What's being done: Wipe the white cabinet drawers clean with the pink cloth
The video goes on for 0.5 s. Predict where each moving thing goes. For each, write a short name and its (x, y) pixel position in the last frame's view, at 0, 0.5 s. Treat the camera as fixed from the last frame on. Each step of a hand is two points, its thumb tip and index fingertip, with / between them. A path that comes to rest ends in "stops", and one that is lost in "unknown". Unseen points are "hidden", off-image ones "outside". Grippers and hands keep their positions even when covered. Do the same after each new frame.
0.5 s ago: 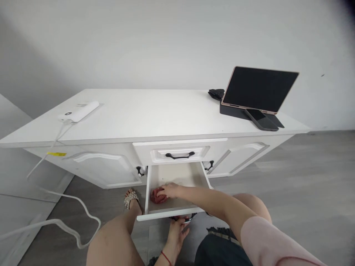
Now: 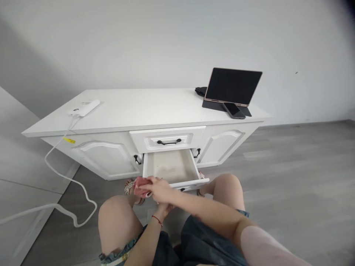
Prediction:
pink cloth: (142, 187) (170, 186)
right hand: (152, 193)/(140, 186) (175, 196)/(168, 186)

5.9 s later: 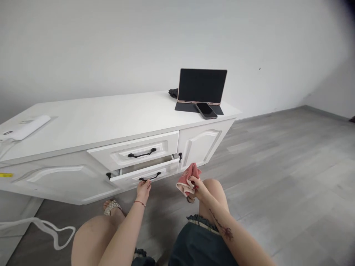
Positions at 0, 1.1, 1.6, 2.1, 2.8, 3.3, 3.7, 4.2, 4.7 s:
pink cloth: (187, 181) hidden (175, 176) (181, 182) (212, 184) (211, 191) (214, 186) (219, 175) (141, 164)
white drawer with black handle: (140, 151) (140, 151) (140, 151) (140, 152) (140, 155) (140, 156) (141, 164) (143, 185) (146, 192)
left hand: (150, 179)/(145, 182) (151, 187)/(147, 188) (162, 177)/(159, 174) (137, 155)/(135, 156) (139, 159)/(134, 163) (139, 159)/(133, 165) (139, 170)/(135, 176) (141, 197)/(136, 203) (142, 207)/(137, 208)

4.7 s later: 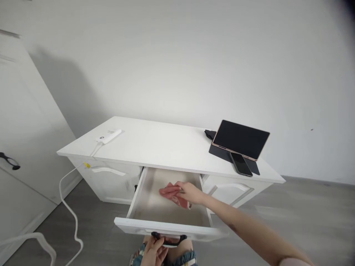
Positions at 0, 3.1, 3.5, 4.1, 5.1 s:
pink cloth: (174, 194) hidden (180, 190) (174, 212) (152, 223)

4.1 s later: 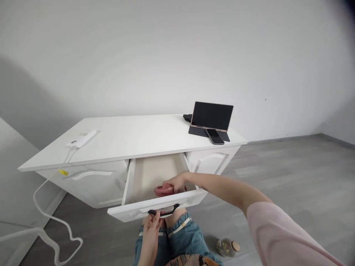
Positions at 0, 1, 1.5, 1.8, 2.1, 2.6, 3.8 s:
pink cloth: (164, 190) (144, 203) (114, 210) (137, 204) (169, 202) (196, 193) (129, 196)
white drawer with black handle: (160, 199) hidden hidden (161, 196) (160, 195) (161, 192) (160, 179)
right hand: (176, 192)/(163, 190) (144, 211)/(136, 207) (112, 229)/(110, 228) (132, 225)/(132, 221) (163, 214)/(163, 216) (194, 197)/(190, 199) (133, 192)/(133, 191)

